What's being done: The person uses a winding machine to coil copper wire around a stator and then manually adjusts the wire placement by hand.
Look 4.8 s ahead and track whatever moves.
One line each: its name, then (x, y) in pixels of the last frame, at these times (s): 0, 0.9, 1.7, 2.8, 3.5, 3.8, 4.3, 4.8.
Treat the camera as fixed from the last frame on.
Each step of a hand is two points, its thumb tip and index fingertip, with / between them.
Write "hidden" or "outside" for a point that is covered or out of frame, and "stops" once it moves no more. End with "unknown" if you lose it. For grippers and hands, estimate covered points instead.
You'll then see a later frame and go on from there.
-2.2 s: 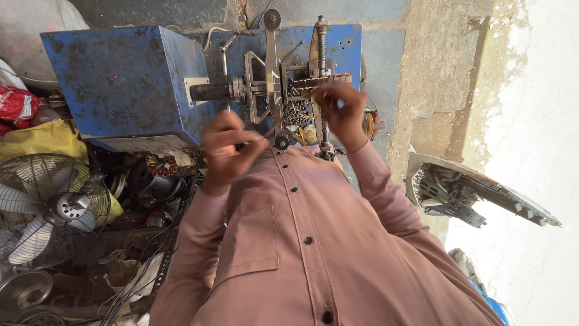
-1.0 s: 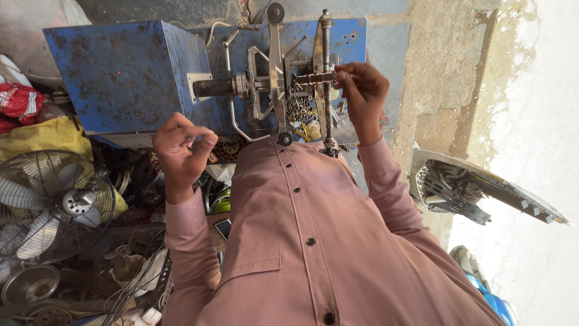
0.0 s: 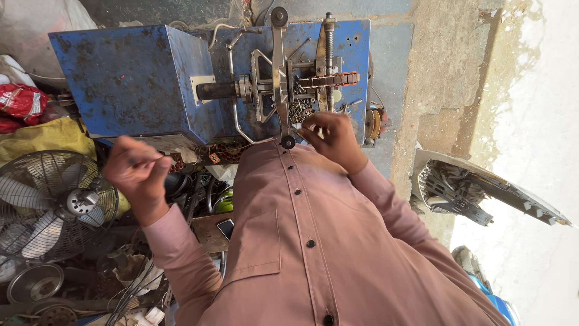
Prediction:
thin copper wire: (240, 141) (333, 99) (331, 84) (287, 118) (262, 121) (247, 116) (267, 92) (242, 109)
left hand: (165, 157)/(157, 159) (324, 112)/(325, 104) (326, 106)/(320, 94) (250, 125)/(241, 122) (199, 125)/(192, 127) (176, 116)/(166, 117) (186, 122)/(175, 123) (126, 136)/(118, 143)
right hand: (303, 130)/(306, 129) (343, 100)/(343, 96) (342, 81)/(344, 77) (323, 114)/(324, 110) (323, 117)/(323, 116) (320, 117)/(317, 116) (348, 65)/(346, 61) (345, 88)/(344, 86)

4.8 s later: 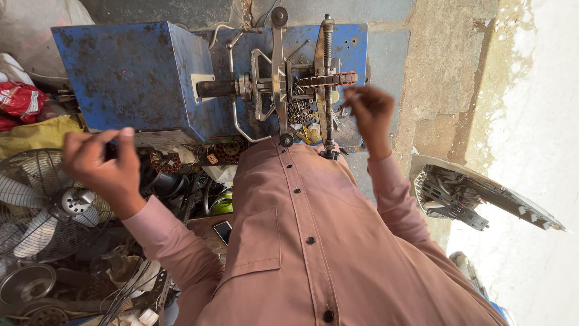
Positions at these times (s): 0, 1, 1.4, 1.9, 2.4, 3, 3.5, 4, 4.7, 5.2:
thin copper wire: (244, 109) (323, 85) (285, 116) (252, 104) (252, 112) (280, 105) (324, 108) (325, 101) (327, 111) (325, 87)
left hand: (128, 133)/(119, 139) (308, 115)/(300, 108) (254, 116)/(240, 113) (205, 110)/(189, 117) (199, 117)/(185, 113) (219, 131)/(210, 127) (322, 110)/(317, 93) (328, 103)/(330, 76) (329, 118)/(328, 103) (325, 73)/(317, 72)
right hand: (346, 92)/(345, 89) (342, 69)/(341, 66) (321, 116)/(324, 115) (299, 97)/(300, 97) (304, 110)/(303, 106) (343, 89)/(341, 87) (322, 113)/(323, 111) (324, 107)/(326, 106) (324, 120)/(322, 116) (324, 119)/(330, 100)

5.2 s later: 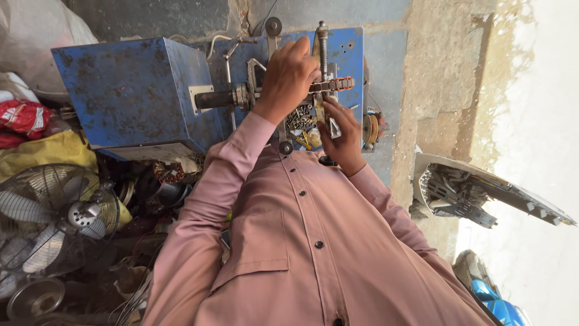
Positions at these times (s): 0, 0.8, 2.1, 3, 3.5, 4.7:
thin copper wire: (319, 86) (319, 49) (317, 99) (318, 62) (316, 101) (311, 94)
left hand: (319, 72)/(311, 71) (316, 26)/(309, 26) (311, 111)/(299, 112) (318, 52)/(309, 62) (315, 131)/(307, 132) (313, 115)/(304, 117)
right hand: (320, 120)/(325, 100) (317, 63)/(317, 63) (324, 116)/(324, 98) (321, 65)/(317, 58) (320, 102)/(317, 95) (322, 98)/(318, 92)

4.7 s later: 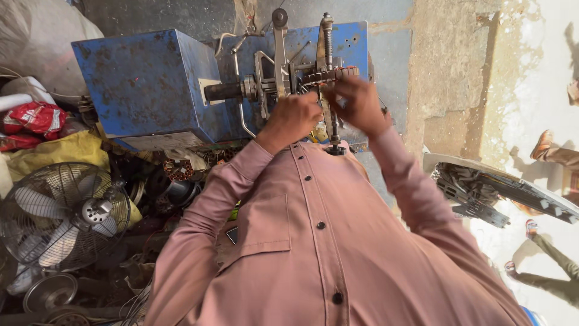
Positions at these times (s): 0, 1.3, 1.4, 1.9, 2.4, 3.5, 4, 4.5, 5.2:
thin copper wire: (319, 93) (322, 87) (321, 77) (325, 40) (326, 90) (329, 76) (324, 75) (327, 47) (328, 100)
left hand: (322, 114)/(313, 117) (315, 94)/(303, 100) (316, 64)/(303, 71) (321, 9)/(315, 20) (323, 114)/(322, 114) (330, 101)/(326, 107) (316, 56)/(303, 65) (320, 19)/(314, 33) (326, 127)/(323, 126)
right hand: (330, 98)/(326, 91) (330, 104)/(331, 90) (328, 110)/(330, 89) (320, 47)/(320, 41) (338, 71)/(338, 65) (335, 63)/(327, 61) (330, 108)/(332, 87) (325, 53)/(326, 47) (336, 106)/(329, 91)

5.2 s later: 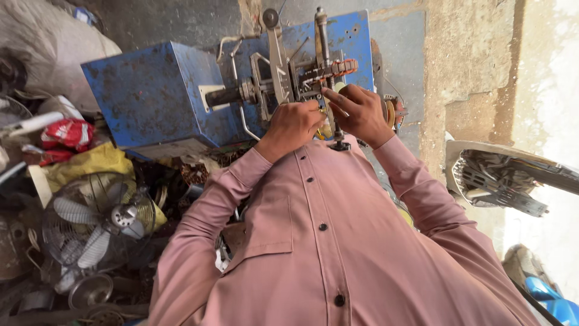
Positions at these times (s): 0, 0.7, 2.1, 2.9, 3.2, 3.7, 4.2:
thin copper wire: (322, 98) (321, 96) (322, 93) (315, 72) (316, 70) (322, 81) (319, 77)
left hand: (322, 125)/(319, 124) (326, 134)/(328, 130) (320, 123)/(315, 128) (310, 56)/(300, 60) (312, 52)/(304, 51) (315, 88)/(308, 88) (310, 59)/(303, 61)
right hand: (331, 103)/(320, 88) (342, 81)/(324, 64) (326, 48)/(325, 41) (320, 109)/(324, 82) (324, 93)/(323, 80) (328, 89)/(328, 82) (330, 94)/(329, 86)

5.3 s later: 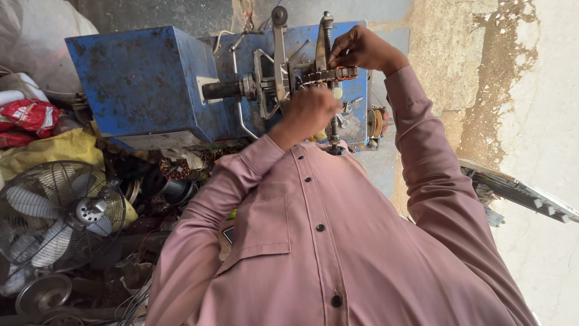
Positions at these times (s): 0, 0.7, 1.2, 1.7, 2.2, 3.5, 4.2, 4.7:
thin copper wire: (329, 78) (326, 68) (334, 45) (322, 91) (325, 58) (325, 89) (320, 46) (330, 55)
left hand: (337, 108)/(332, 109) (321, 44)/(314, 46) (326, 34)/(323, 40) (319, 121)/(312, 125) (320, 26)/(310, 31) (319, 135)/(313, 135) (304, 10)/(301, 18) (329, 66)/(327, 70)
right hand: (334, 63)/(330, 62) (323, 110)/(329, 85) (328, 49)/(322, 42) (330, 80)/(331, 75) (325, 101)/(326, 83) (333, 49)/(329, 41) (323, 94)/(329, 83) (333, 52)/(330, 48)

